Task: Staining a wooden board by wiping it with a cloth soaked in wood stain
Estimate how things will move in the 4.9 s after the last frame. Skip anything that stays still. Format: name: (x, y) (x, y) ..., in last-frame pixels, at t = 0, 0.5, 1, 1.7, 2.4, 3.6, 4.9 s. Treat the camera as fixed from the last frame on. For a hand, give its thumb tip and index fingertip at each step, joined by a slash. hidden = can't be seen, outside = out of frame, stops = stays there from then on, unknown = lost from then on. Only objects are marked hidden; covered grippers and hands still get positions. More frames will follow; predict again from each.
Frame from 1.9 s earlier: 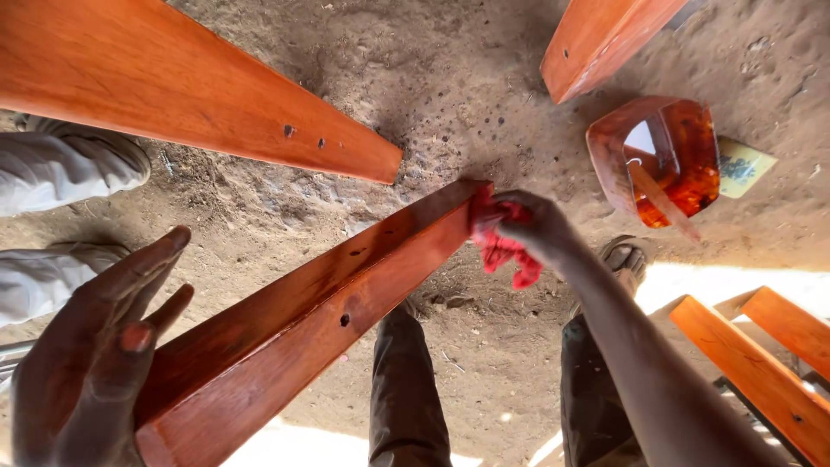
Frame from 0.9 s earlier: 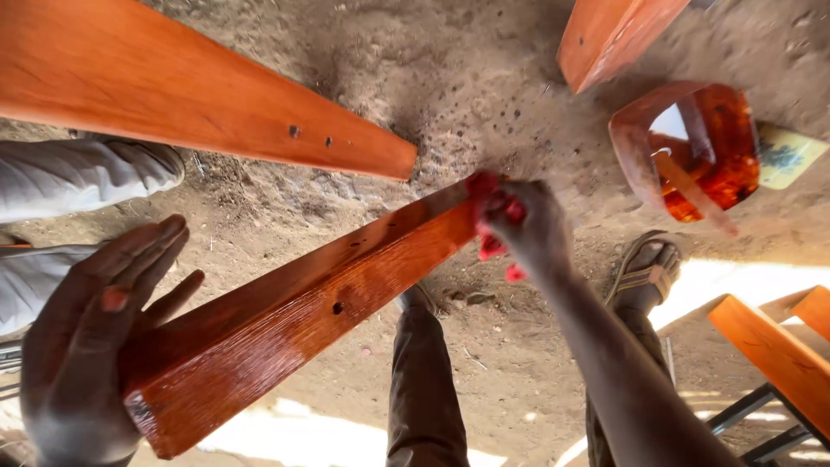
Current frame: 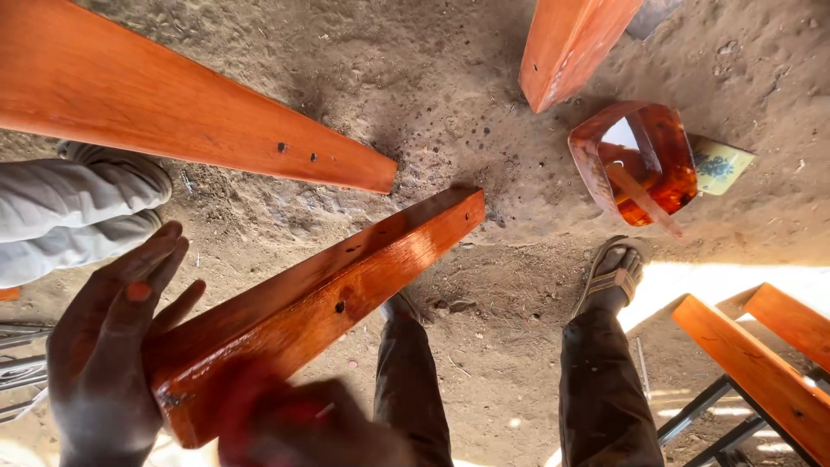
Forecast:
orange stained wooden board: (318, 301) (311, 306) (312, 295) (336, 297) (330, 299) (325, 299) (316, 310)
red cloth: (253, 402) (475, 242) (476, 235) (459, 303) (490, 356) outside (413, 430)
left hand: (139, 284)/(162, 243) (136, 286)/(160, 248) (149, 271)/(166, 227) (173, 229)/(197, 185) (172, 220)/(204, 172) (224, 209)/(263, 169) (192, 233)/(203, 168)
right hand: (247, 353)/(294, 344) (465, 238)/(471, 220) (464, 228)/(462, 205) (461, 304)/(447, 254) (537, 322)/(500, 278) outside/(313, 350) outside/(462, 327)

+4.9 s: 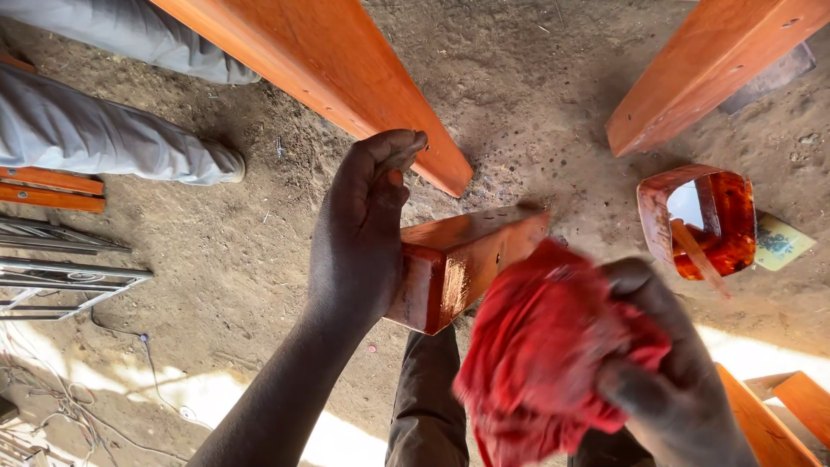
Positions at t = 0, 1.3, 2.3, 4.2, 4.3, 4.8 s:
orange stained wooden board: (464, 259) (436, 262) (425, 256) (437, 256) (442, 253) (404, 261)
red cloth: (545, 350) (516, 321) (465, 288) (351, 338) (419, 303) (546, 238)
left hand: (396, 182)/(415, 140) (365, 195)/(370, 168) (353, 189)/(357, 167) (306, 203)/(343, 185) (309, 206)/(339, 186) (297, 212)/(303, 198)
right hand: (598, 373)/(588, 291) (570, 293)/(569, 248) (469, 317)/(504, 250) (368, 354)/(360, 334) (415, 322)/(407, 294) (546, 229)/(552, 214)

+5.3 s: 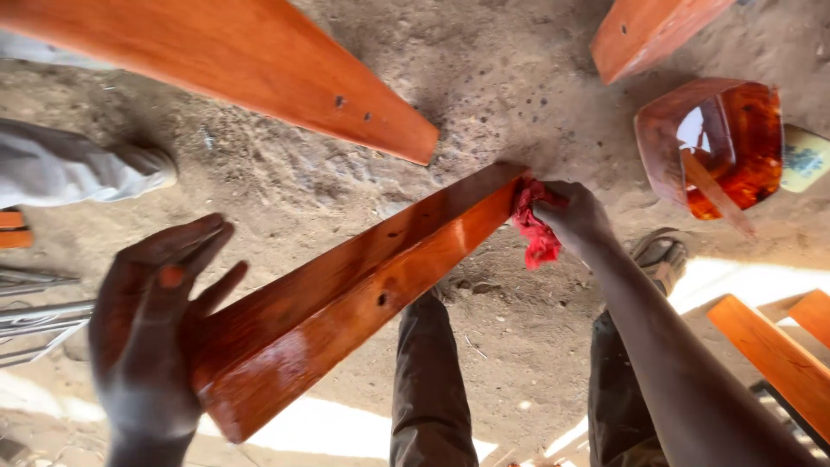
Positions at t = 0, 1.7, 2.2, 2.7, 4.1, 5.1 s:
orange stained wooden board: (361, 292) hidden hidden hidden (590, 282) (651, 291)
red cloth: (534, 223) (704, 131) (703, 131) (746, 236) (745, 462) hidden
right hand: (531, 207)/(527, 199) (700, 164)/(731, 121) (704, 153)/(723, 111) (788, 241)/(769, 185) outside/(686, 364) unknown

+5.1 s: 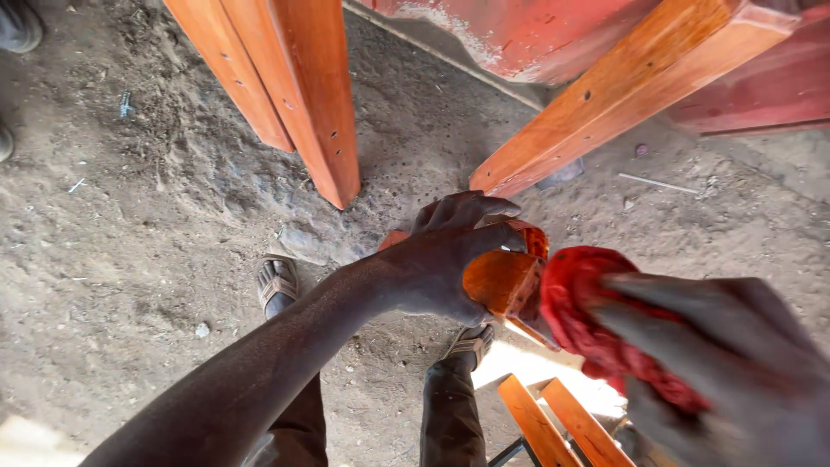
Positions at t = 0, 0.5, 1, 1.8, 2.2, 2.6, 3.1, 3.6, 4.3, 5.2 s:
orange stained wooden board: (499, 283) (509, 278) (519, 242) (543, 240) (503, 255) (503, 258) (514, 248) (514, 233) (477, 202) (385, 179)
red cloth: (603, 318) (592, 314) (621, 326) (583, 284) (617, 288) (608, 235) (638, 265) (670, 247) (674, 230) (436, 234)
left hand: (478, 321)/(523, 250) (492, 314)/(539, 247) (505, 285)/(524, 210) (569, 283)/(573, 215) (569, 300)/(566, 235) (567, 300)/(569, 208) (559, 286)/(564, 215) (514, 272)/(516, 201) (473, 242)/(452, 174) (396, 206)/(351, 143)
right hand: (635, 363)/(598, 301) (623, 347)/(590, 302) (626, 348)/(619, 286) (600, 336)/(582, 277) (608, 245)/(606, 234) (619, 182)/(615, 182) (648, 221)/(648, 211) (689, 221)/(673, 201) (715, 209)/(706, 199) (445, 238)/(456, 216)

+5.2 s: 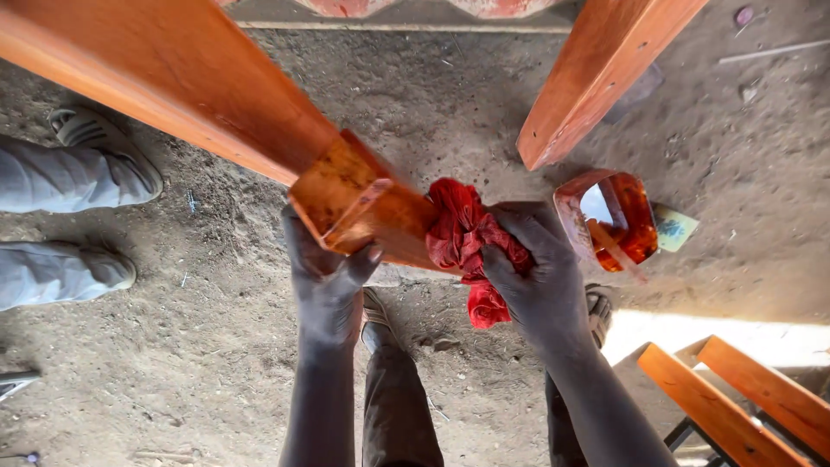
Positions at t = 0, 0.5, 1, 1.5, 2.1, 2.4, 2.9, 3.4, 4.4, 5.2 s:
orange stained wooden board: (376, 214) (344, 239) (358, 240) (401, 278) (446, 293) (526, 290) (656, 347) outside hidden outside
red cloth: (469, 246) (503, 263) (485, 262) (548, 211) (604, 276) (760, 284) outside outside outside outside
left hand: (397, 242)/(326, 187) (321, 280)/(277, 223) (358, 289)/(298, 227) (397, 336)/(342, 267) (481, 330)/(434, 249) (508, 347)/(499, 251) (618, 413)/(669, 302) outside unknown
right hand: (482, 247)/(487, 217) (509, 259)/(511, 246) (493, 244)/(488, 226) (572, 201)/(555, 166) (665, 238)/(621, 177) outside/(817, 214) outside outside outside outside

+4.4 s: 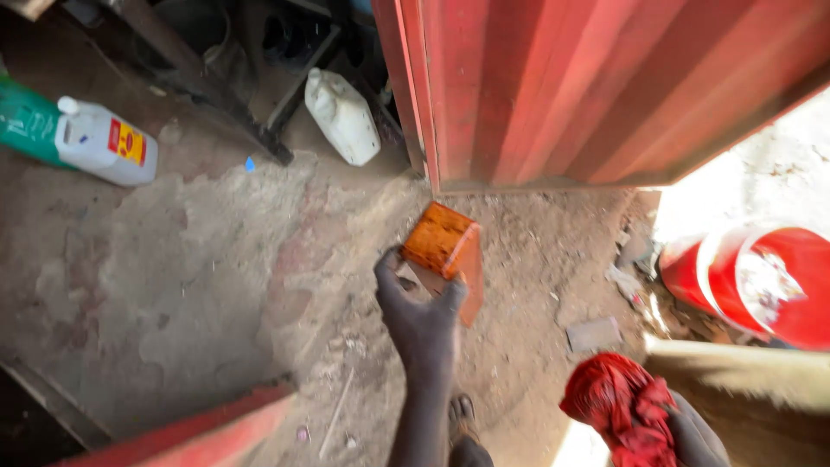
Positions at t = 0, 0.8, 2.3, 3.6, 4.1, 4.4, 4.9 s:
orange stained wooden board: (447, 253) (463, 135) (464, 149) (438, 130) (434, 136) (437, 134) (429, 132)
red cloth: (620, 409) (594, 278) (500, 167) (411, 176) (388, 215) (395, 201) (416, 194)
left hand: (457, 280)/(410, 253) (485, 137)/(439, 133) (456, 126)/(436, 139) (410, 184)/(394, 174) (391, 216)/(374, 213) (395, 207)/(379, 203) (420, 202)/(402, 196)
right hand: (658, 387)/(666, 396) (620, 265)/(608, 264) (502, 172)/(497, 165) (491, 127)/(478, 119) (457, 104)/(476, 100) (469, 103)/(478, 92) (465, 105)/(450, 90)

